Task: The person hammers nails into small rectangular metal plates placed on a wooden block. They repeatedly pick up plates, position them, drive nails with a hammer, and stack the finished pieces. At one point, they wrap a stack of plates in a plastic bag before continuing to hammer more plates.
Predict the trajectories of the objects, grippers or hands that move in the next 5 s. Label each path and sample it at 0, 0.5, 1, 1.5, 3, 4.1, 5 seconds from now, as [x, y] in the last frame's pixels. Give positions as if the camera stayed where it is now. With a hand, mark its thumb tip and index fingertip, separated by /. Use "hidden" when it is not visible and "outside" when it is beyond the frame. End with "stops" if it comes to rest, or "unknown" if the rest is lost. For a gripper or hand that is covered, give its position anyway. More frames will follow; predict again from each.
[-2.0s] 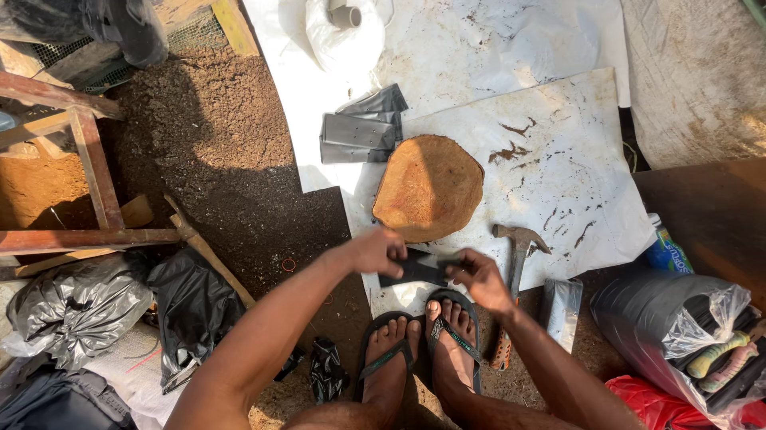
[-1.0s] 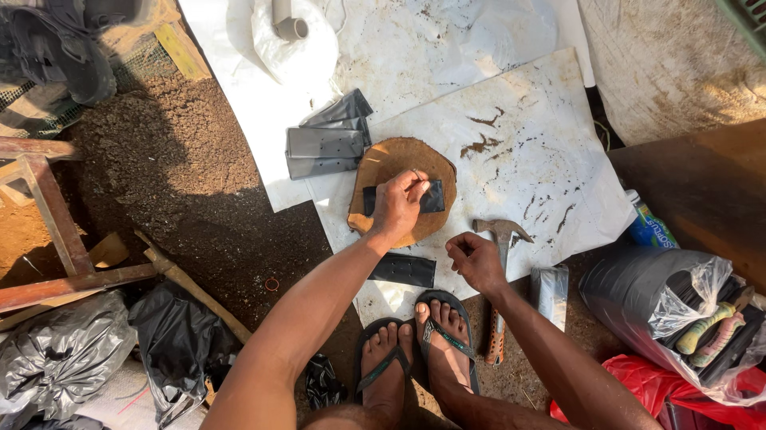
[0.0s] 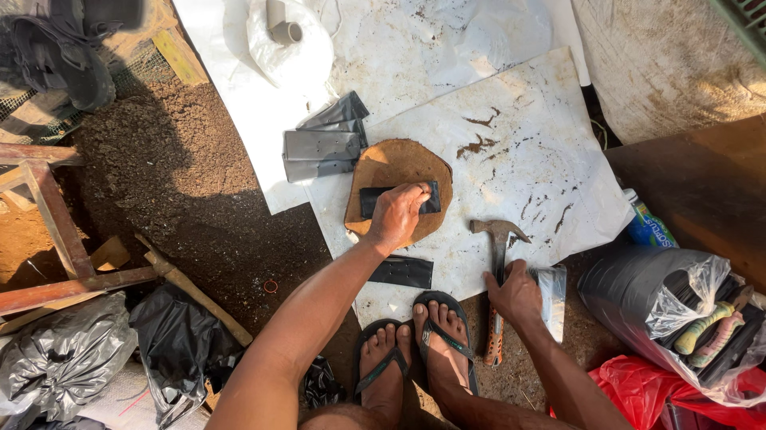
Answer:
claw hammer with orange grip: [497, 275] [502, 278] [492, 242] [474, 234] [485, 238] [495, 292] [495, 292]
folded black plastic piece: [400, 199] [401, 201] [401, 201] [402, 201] [399, 203] [419, 254] [344, 170]
long metal nail: [425, 192] [426, 190] [426, 189] [424, 193] [422, 193] hidden [237, 201]
left hand: [426, 194]/[425, 189] [421, 199]/[426, 192] [417, 198]/[425, 191] [420, 203]/[432, 192] [421, 203]/[424, 200] [434, 237]/[434, 244] [249, 200]/[242, 205]
right hand: [489, 276]/[511, 273] [491, 274]/[494, 276] [476, 248]/[483, 253] [471, 243]/[484, 243] [477, 244]/[488, 247] [417, 276]/[433, 258] [375, 186]/[380, 173]

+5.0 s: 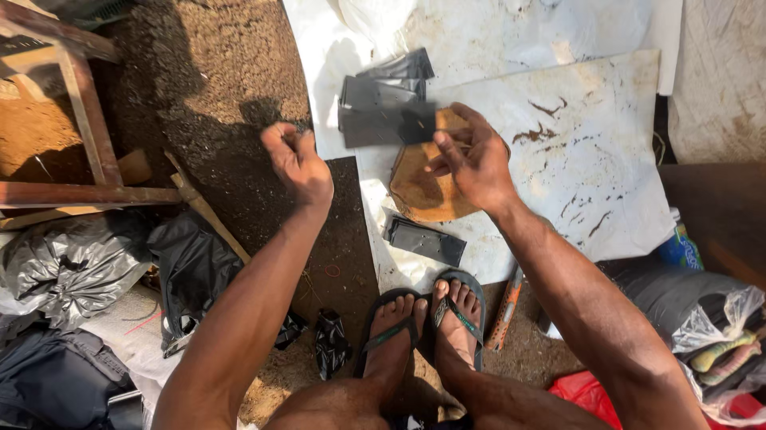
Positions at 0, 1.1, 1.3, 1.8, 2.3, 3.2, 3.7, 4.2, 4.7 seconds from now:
folded black plastic piece: [427, 241] [430, 249] [427, 245] [430, 247] [450, 170] stops
long metal nail: [293, 131] hidden hidden hidden [424, 120] [484, 150] [484, 151] [490, 160] [493, 160]
left hand: [305, 133]/[297, 136] [404, 253]/[425, 230] [405, 255]/[425, 233] [413, 260]/[412, 240] [434, 163]/[420, 141] [488, 157]/[490, 152] [488, 158]/[490, 156] [488, 165]/[494, 160] [489, 167]/[494, 162]
right hand: [445, 142]/[450, 129] [461, 269]/[473, 244] [450, 271]/[468, 238] [461, 254]/[465, 241] [505, 186]/[514, 174] [489, 218]/[495, 182] [490, 219]/[497, 180] [490, 219]/[495, 181] [490, 217]/[504, 183]

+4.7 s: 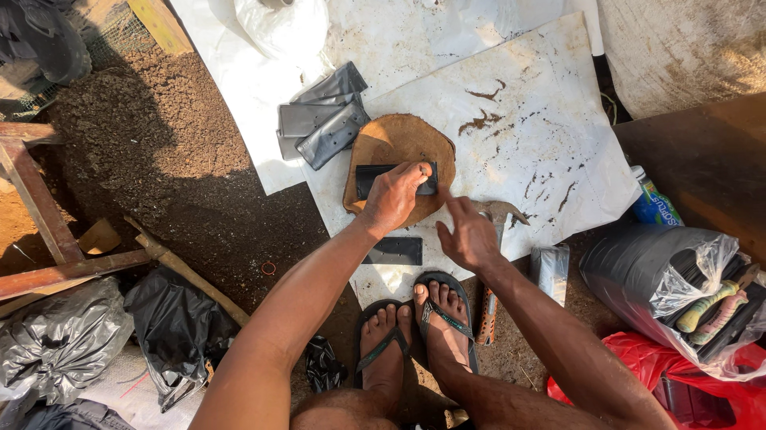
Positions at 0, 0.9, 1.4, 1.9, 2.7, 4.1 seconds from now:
claw hammer with orange grip: [492, 263] [501, 216] [470, 225] [470, 225] [479, 268] [493, 262]
folded black plastic piece: [396, 180] [390, 184] [389, 189] [385, 188] [369, 190] [268, 161]
left hand: [422, 177]/[426, 171] [416, 184]/[425, 176] [409, 190]/[422, 180] [409, 187]/[420, 179] [364, 147]/[376, 162] [335, 183]/[327, 172]
right hand: [441, 222]/[446, 187] [495, 227]/[496, 222] [473, 237]/[480, 236] [468, 234]/[479, 237] [466, 247]/[482, 250] [391, 247]/[398, 239]

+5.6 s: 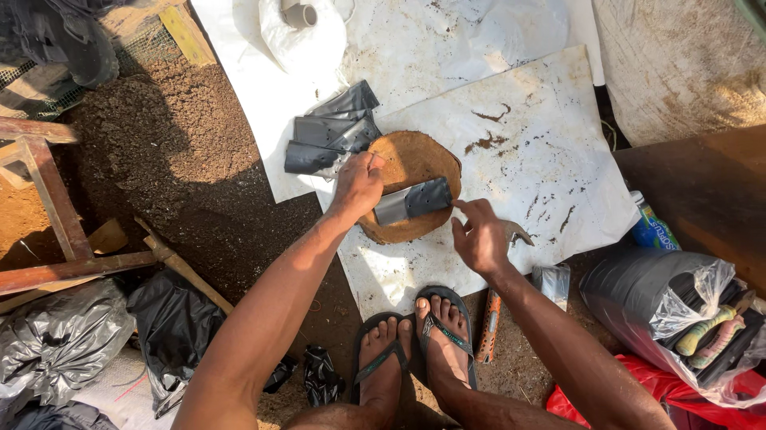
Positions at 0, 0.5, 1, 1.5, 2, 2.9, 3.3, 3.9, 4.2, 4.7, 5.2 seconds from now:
claw hammer with orange grip: [494, 293] [494, 293] [494, 293] [494, 293] [494, 293] [498, 275] [503, 279] [508, 240] [484, 232] [487, 233] [503, 287]
folded black plastic piece: [412, 201] [419, 198] [419, 197] [418, 197] [418, 197] [415, 197] [414, 199] [411, 199] [412, 199] [411, 202] [396, 193]
long metal nail: [372, 159] [427, 178] [425, 176] [428, 176] [429, 178] [437, 184] [436, 186] [436, 187] [434, 186] [432, 190] [380, 154]
left hand: [378, 166]/[385, 161] [428, 181]/[429, 175] [428, 179]/[430, 175] [431, 180]/[432, 177] [431, 181]/[432, 178] [433, 193]/[438, 186] [435, 194]/[440, 188] [429, 201]/[440, 191] [431, 202]/[438, 190] [429, 201]/[437, 194] [388, 162]/[397, 166]
right hand: [455, 220]/[458, 201] [444, 236]/[445, 206] [446, 236]/[447, 204] [446, 237]/[447, 204] [446, 238]/[446, 204] [485, 263]/[505, 262] [496, 266]/[492, 269] [498, 246]/[497, 240] [482, 244]/[492, 252] [481, 245]/[491, 247] [490, 269]/[487, 285]

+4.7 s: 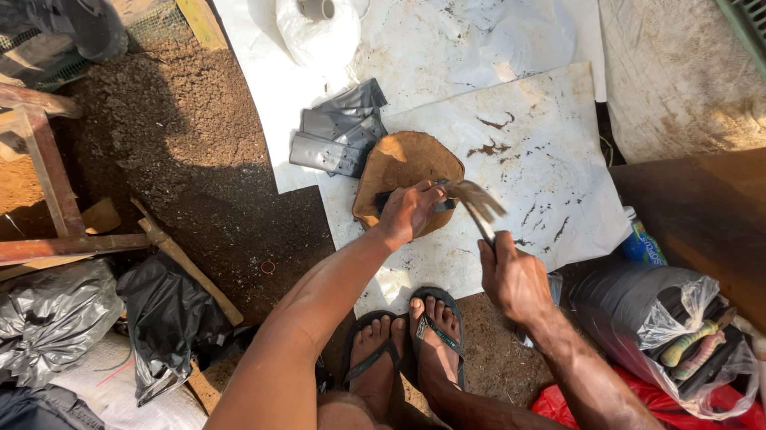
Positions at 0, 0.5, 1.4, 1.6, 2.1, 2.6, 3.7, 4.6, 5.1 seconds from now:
claw hammer with orange grip: [487, 234] [497, 287] [479, 247] [502, 258] [491, 282] stops
folded black plastic piece: [414, 198] [399, 190] [410, 207] [410, 203] [417, 223] [404, 259] [353, 113] stops
clear-wrapped pack of black pieces: [545, 305] [545, 305] [545, 305] [545, 305] [545, 305] [545, 305] [570, 287] [479, 228] [428, 204]
long metal nail: [438, 188] [388, 149] [435, 199] [430, 181] [425, 182] hidden hidden hidden [405, 259]
left hand: [433, 199]/[443, 192] [395, 157]/[403, 162] [432, 212]/[441, 201] [427, 188]/[429, 192] [435, 194]/[435, 210] [399, 197]/[400, 192] [430, 202]/[424, 199] [485, 249]/[485, 216] [420, 195]/[442, 179]
right hand: [484, 244]/[493, 247] [489, 269]/[485, 285] [493, 263]/[494, 255] [486, 262]/[492, 271] [466, 267]/[481, 257] [422, 284]/[433, 277] [549, 298]/[594, 297] [473, 256]/[494, 213] [456, 243]/[466, 219]

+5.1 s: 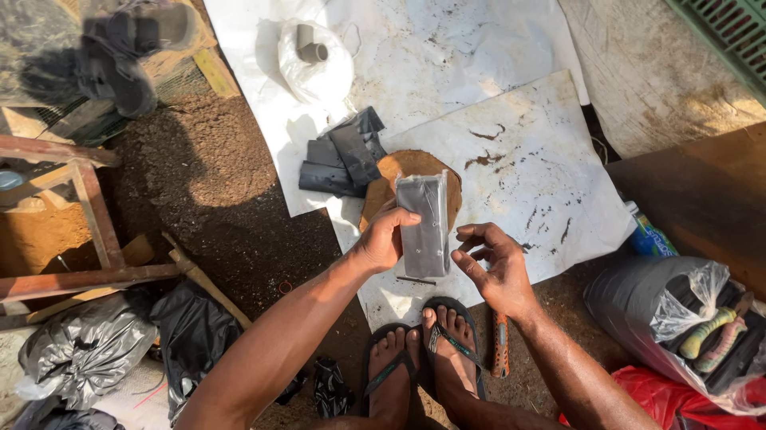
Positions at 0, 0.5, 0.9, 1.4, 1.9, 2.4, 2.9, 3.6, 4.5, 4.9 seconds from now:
clear-wrapped pack of black pieces: [424, 226] [397, 228] [370, 201] [352, 181] [381, 180] [411, 212] [432, 216] [435, 210] [439, 215] [445, 219]
left hand: [414, 217]/[434, 202] [384, 208]/[401, 191] [343, 175]/[374, 183] [307, 159]/[336, 153] [366, 163]/[348, 176] [406, 211]/[389, 185] [437, 233]/[438, 198] [448, 230]/[440, 194] [451, 237]/[444, 200] [447, 250]/[437, 190]
right hand: [452, 259]/[459, 236] [428, 264]/[430, 254] [412, 264]/[414, 244] [378, 233]/[387, 213] [418, 208]/[425, 205] [426, 221]/[432, 225] [446, 223]/[441, 210] [450, 208]/[451, 208] [455, 205]/[460, 204] [460, 213]/[467, 214]

